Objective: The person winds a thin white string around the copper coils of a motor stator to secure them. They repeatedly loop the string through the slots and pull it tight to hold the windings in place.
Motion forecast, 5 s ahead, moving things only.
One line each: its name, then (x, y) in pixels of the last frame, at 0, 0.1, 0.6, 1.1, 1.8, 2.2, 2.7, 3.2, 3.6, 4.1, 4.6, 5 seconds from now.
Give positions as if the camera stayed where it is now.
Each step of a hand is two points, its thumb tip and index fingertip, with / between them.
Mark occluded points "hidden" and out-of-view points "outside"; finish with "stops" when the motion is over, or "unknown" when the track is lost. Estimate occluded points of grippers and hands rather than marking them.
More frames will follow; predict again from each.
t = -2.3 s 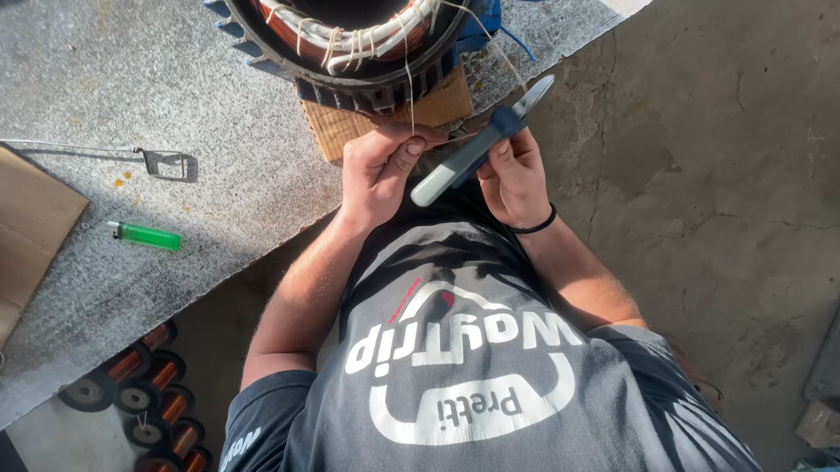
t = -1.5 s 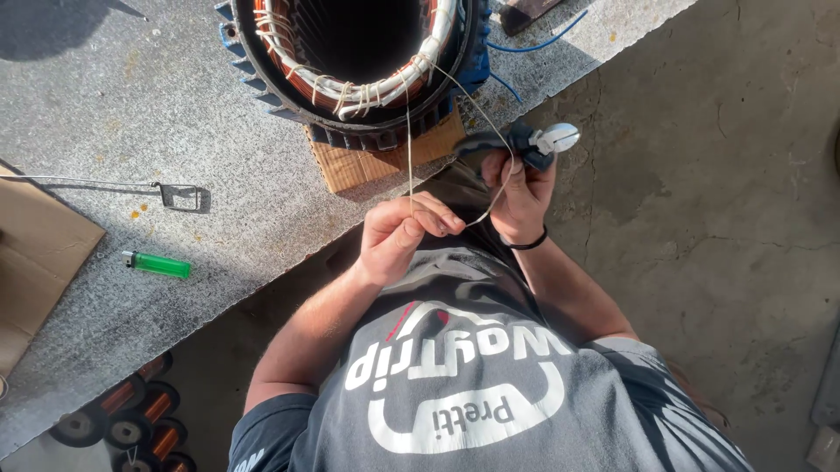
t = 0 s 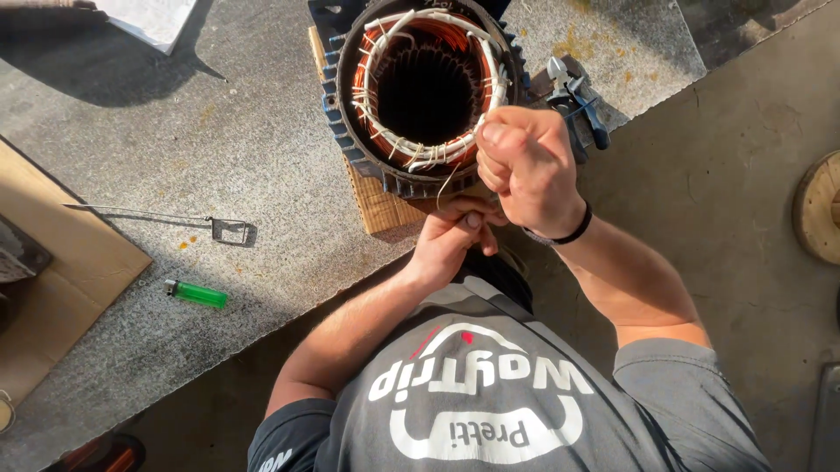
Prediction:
thin white string: (446, 184) (432, 191) (469, 193) (467, 220) (466, 220) (493, 224) (499, 220) (488, 200) (472, 191) (480, 169) (467, 143) (460, 153)
left hand: (473, 221)/(489, 212) (447, 227)/(460, 212) (456, 130)/(442, 95) (454, 137)/(445, 131) (455, 148)/(441, 140) (453, 144)/(464, 129) (456, 132)/(466, 126) (451, 155)/(465, 132) (462, 151)/(465, 131) (463, 133)/(464, 122) (442, 144)/(467, 125) (468, 106)/(453, 98)
right hand: (494, 128)/(514, 161) (504, 135)/(516, 165) (491, 69)/(487, 112) (448, 71)/(467, 124) (479, 61)/(507, 114) (561, 100)/(574, 160) (558, 98)/(569, 154) (548, 146)/(563, 191) (526, 148)/(547, 198) (556, 119)/(549, 179) (523, 165)/(529, 205) (536, 174)/(524, 196)

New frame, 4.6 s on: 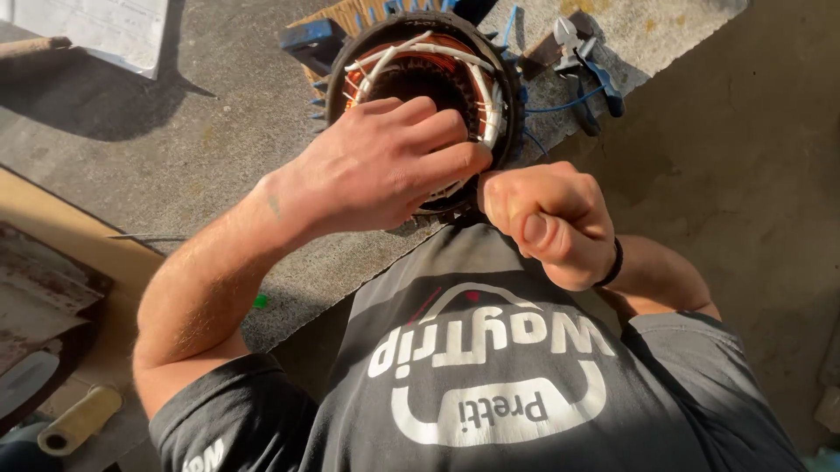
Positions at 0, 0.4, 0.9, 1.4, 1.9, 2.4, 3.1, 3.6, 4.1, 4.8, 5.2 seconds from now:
thin white string: (470, 187) (465, 193) (464, 182) (497, 191) (459, 175) (446, 166) (436, 182) (424, 184) (399, 191) (356, 189) (480, 287)
left hand: (445, 182)/(468, 161) (465, 135)/(448, 123) (459, 178)/(448, 166) (453, 176)/(451, 160) (453, 179)/(447, 166) (452, 174)/(439, 150) (443, 172)/(425, 155) (422, 179)/(413, 160) (417, 166)/(425, 176) (381, 150)/(405, 162) (529, 282)/(488, 245)
right hand: (529, 224)/(544, 244) (544, 236)/(536, 237) (558, 216)/(542, 221) (557, 223)/(543, 198) (470, 161)/(471, 139) (466, 198)/(455, 177) (464, 228)/(464, 166) (467, 250)/(450, 175) (455, 256)/(445, 173) (450, 248)/(447, 174) (438, 194)/(434, 162)

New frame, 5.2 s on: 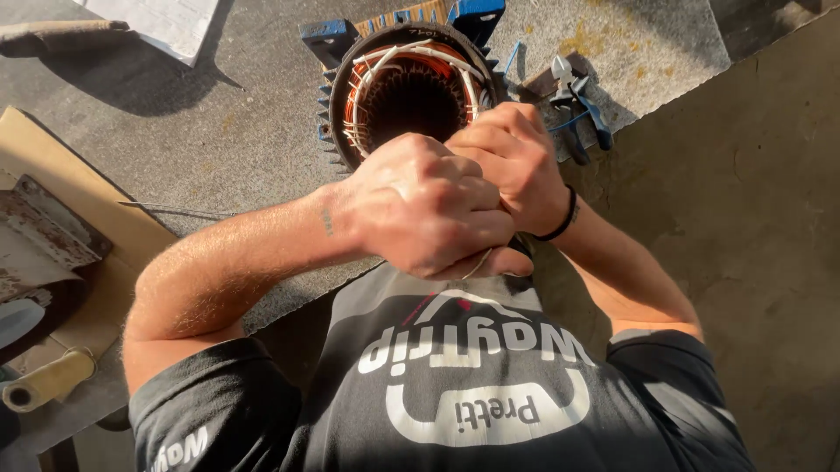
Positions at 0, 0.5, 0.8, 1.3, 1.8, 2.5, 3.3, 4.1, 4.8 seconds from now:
thin white string: (472, 269) (462, 267) (415, 180) (379, 214) (406, 202) (436, 214) (397, 259) hidden hidden
left hand: (519, 269)/(487, 232) (504, 266)/(475, 223) (443, 272)/(386, 233) (437, 199)/(407, 177) (437, 194)/(429, 183) (428, 181)/(416, 178) (425, 188)/(414, 188) (387, 203)/(386, 202) (380, 170)/(393, 151)
right hand: (447, 184)/(448, 155) (442, 194)/(448, 178) (465, 161)/(462, 148) (461, 192)/(458, 176) (474, 203)/(466, 182) (459, 217)/(453, 197) (466, 213)/(461, 191) (462, 223)/(464, 203) (481, 227)/(465, 232)

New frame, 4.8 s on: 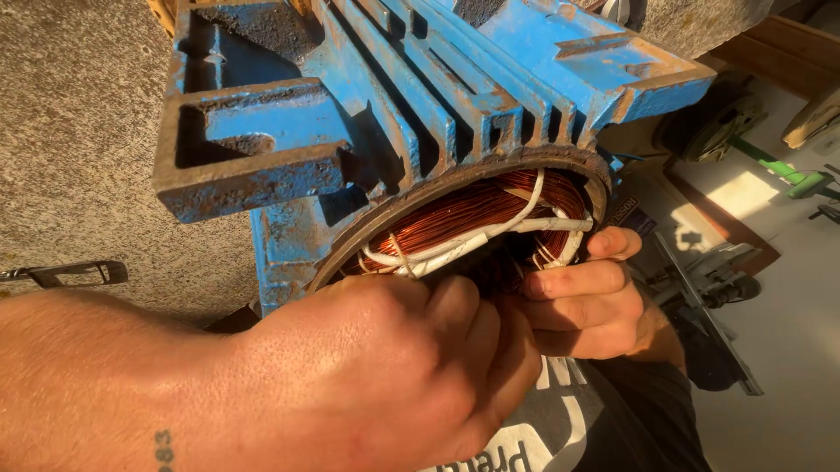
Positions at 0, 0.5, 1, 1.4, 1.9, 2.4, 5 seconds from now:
thin white string: hidden (462, 302) (463, 317) (464, 329) (504, 349) (531, 366) outside
left hand: (446, 360)/(457, 304) (465, 416)/(445, 408) (428, 437)/(439, 414) (497, 436)/(445, 409) (574, 417)/(549, 455) (577, 409)/(545, 470) (616, 454)/(609, 446)
right hand: (522, 313)/(513, 336) (506, 304)/(493, 312) (607, 329)/(599, 320) (478, 299)/(465, 275) (484, 361)/(472, 336) (513, 334)/(520, 336) (704, 125)/(719, 90)

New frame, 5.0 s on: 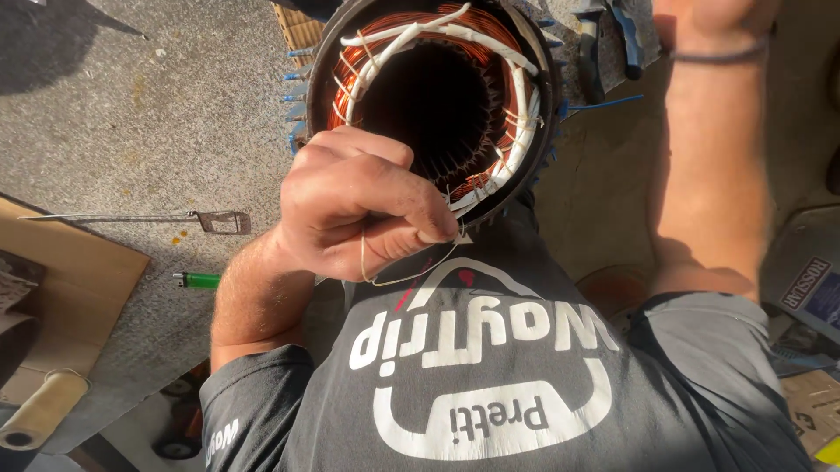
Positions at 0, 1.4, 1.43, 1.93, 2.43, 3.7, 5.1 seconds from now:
thin white string: (394, 278) (406, 246) (407, 246) (496, 246) (504, 224) (509, 256) (498, 292)
flat dark brown block: hidden (514, 182) (516, 179) hidden hidden hidden (644, 138)
left hand: (440, 237)/(426, 222) (481, 201)/(469, 191) (482, 202)/(471, 191) (551, 211)/(569, 203) (566, 184)/(580, 180) (570, 198)/(578, 194) (534, 223)/(539, 222)
right hand: outside (563, 160)/(580, 173) (562, 156)/(580, 169) (549, 172)/(583, 211) (565, 183)/(599, 213) (582, 175)/(618, 200) (632, 169)/(651, 154)

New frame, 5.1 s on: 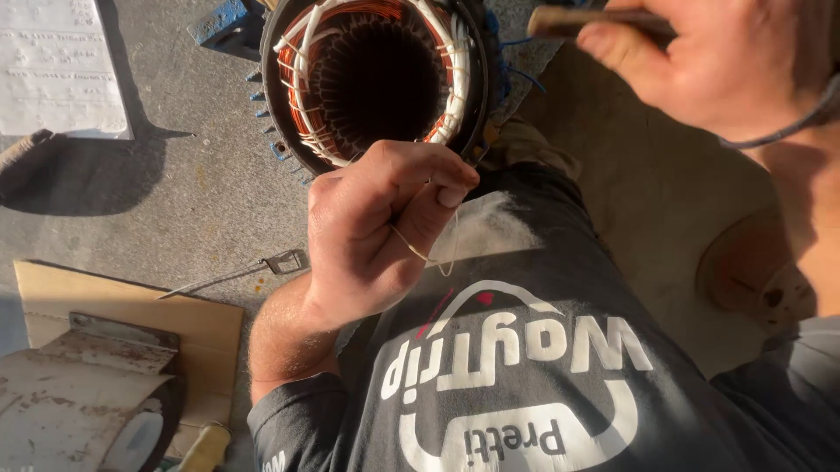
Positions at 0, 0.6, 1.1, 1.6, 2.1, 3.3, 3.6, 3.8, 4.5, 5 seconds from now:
thin white string: (433, 262) (452, 278) (428, 207) (447, 198) (447, 199) (462, 151) (399, 145) (472, 158) (462, 144) (464, 149)
flat dark brown block: (597, 24) hidden hidden hidden hidden outside stops
left hand: (449, 177)/(447, 174) (459, 214)/(456, 205) (452, 229)/(440, 200) (419, 279)/(427, 274) (417, 125)/(425, 102) (417, 84)/(388, 62) (430, 185)/(424, 54) (389, 226)/(384, 37) (452, 180)/(433, 102) (441, 180)/(432, 91)
right hand: (593, 66)/(614, 37) (484, 71)/(465, 26) (453, 208)/(434, 177) (456, 164)/(500, 152) (472, 191)/(510, 171) (479, 184)/(528, 168) (476, 190)/(522, 171) (471, 187)/(514, 167) (464, 181)/(514, 165) (474, 177)/(491, 161)

